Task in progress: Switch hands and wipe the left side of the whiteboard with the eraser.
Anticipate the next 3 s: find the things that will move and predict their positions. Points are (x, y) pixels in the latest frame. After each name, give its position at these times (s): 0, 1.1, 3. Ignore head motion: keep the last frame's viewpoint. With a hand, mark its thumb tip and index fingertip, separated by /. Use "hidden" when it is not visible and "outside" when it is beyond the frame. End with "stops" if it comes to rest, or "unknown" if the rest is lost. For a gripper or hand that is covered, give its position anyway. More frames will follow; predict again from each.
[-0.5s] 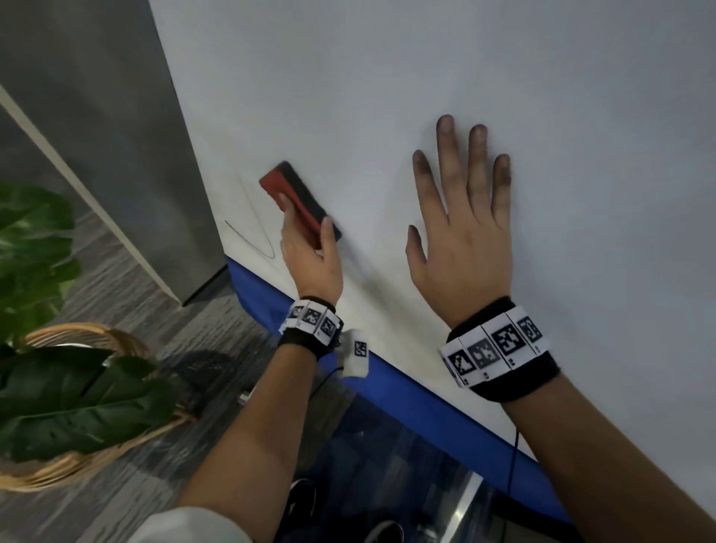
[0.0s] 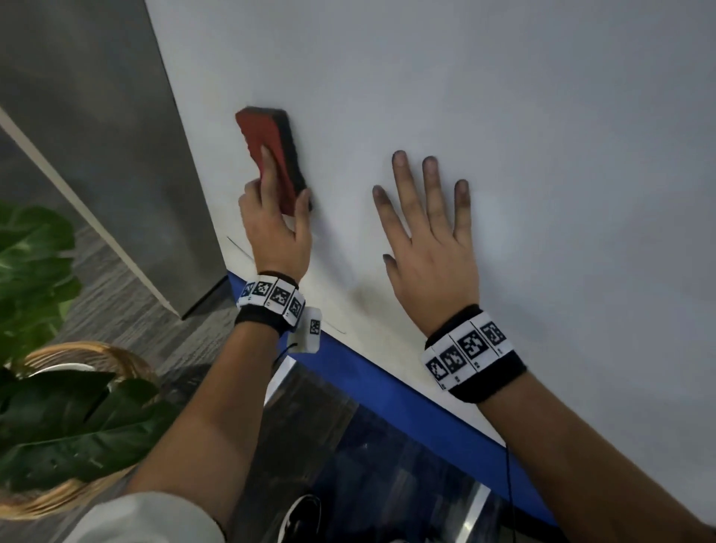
red and black whiteboard eraser: (274, 159) (297, 308) (265, 238)
left hand: (297, 194)/(256, 158) (294, 299)/(273, 302) (279, 237)/(243, 234)
right hand: (413, 242)/(389, 177) (401, 249)/(378, 193) (517, 382)/(504, 327)

